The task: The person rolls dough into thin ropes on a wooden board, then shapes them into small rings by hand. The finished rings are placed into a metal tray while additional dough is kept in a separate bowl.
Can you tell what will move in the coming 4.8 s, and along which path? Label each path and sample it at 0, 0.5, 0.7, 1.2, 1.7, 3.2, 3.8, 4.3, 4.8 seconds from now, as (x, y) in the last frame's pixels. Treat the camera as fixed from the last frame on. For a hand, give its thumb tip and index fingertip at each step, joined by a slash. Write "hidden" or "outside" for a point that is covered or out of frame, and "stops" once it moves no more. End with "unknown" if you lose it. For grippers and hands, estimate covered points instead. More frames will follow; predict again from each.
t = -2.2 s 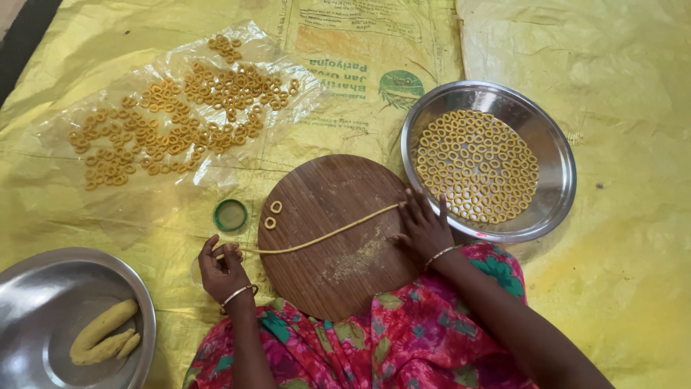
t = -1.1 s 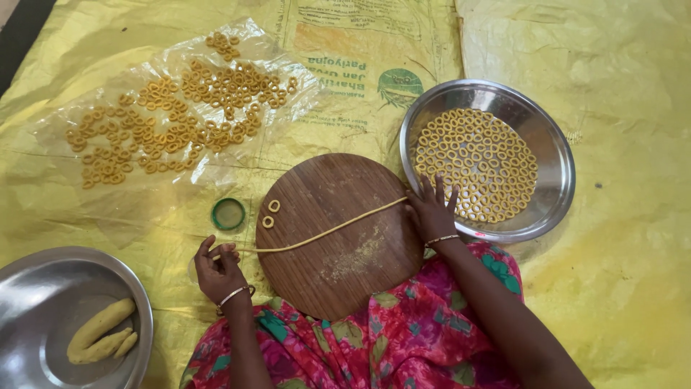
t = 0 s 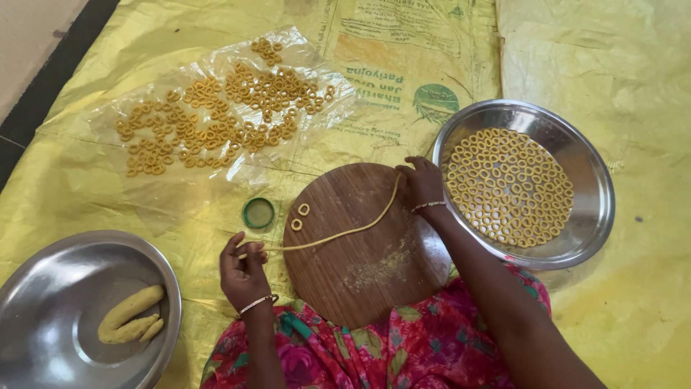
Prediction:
thin dough rope: (345, 232) (385, 223) (385, 223) (356, 225) (383, 219) (375, 213) stops
small dough ring: hidden hidden hidden hidden hidden hidden (360, 246) (350, 242) (339, 237)
left hand: (253, 245)/(242, 235) (346, 237)/(347, 222) (355, 240)/(352, 224) (339, 262)/(349, 266) (363, 221)/(361, 213) (360, 241)/(361, 236) (358, 239)/(358, 236) (356, 249)/(350, 243) (334, 233)/(335, 231)
right hand: (405, 177)/(399, 169) (368, 260)/(364, 239) (370, 261)/(367, 245) (367, 296)/(366, 281) (387, 248)/(386, 242) (374, 245)/(371, 241) (378, 240)/(374, 233) (365, 255)/(358, 241) (361, 270)/(354, 259)

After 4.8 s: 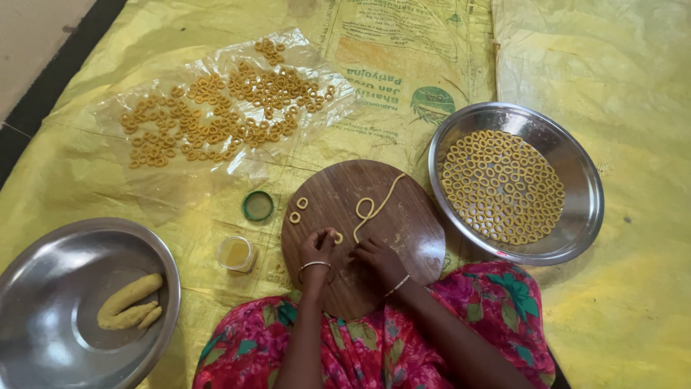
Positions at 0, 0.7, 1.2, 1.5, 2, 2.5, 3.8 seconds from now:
small dough ring: hidden hidden (351, 240) (350, 241) (322, 242) (312, 242) (312, 242)
left hand: (332, 233)/(333, 231) (348, 239)/(350, 238) (342, 237)/(346, 233) (344, 238)/(345, 230) (321, 240)/(314, 236) (309, 240)/(301, 230) (351, 237)/(353, 235)
right hand: (358, 268)/(352, 258) (359, 236)/(358, 233) (357, 232)/(354, 228) (354, 232)/(350, 228) (365, 231)/(361, 225) (354, 264)/(349, 256) (361, 240)/(360, 238)

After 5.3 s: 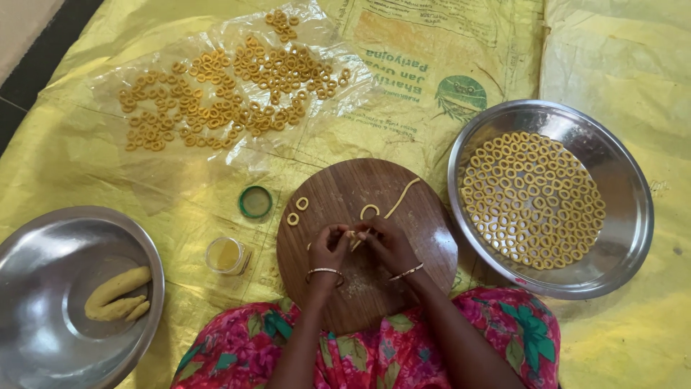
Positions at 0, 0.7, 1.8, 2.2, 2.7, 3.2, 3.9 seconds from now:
small dough ring: hidden (352, 238) (354, 241) (353, 240) (330, 228) (322, 211) (322, 211)
left hand: (348, 234)/(345, 230) (345, 233)/(346, 227) (348, 236)/(351, 235) (346, 233)/(349, 231) (329, 227)/(327, 222) (328, 227)/(321, 213) (344, 233)/(347, 230)
right hand: (363, 237)/(360, 229) (364, 232)/(359, 221) (360, 236)/(359, 227) (360, 235)/(358, 227) (366, 241)/(360, 232) (366, 241)/(364, 234) (372, 246)/(371, 240)

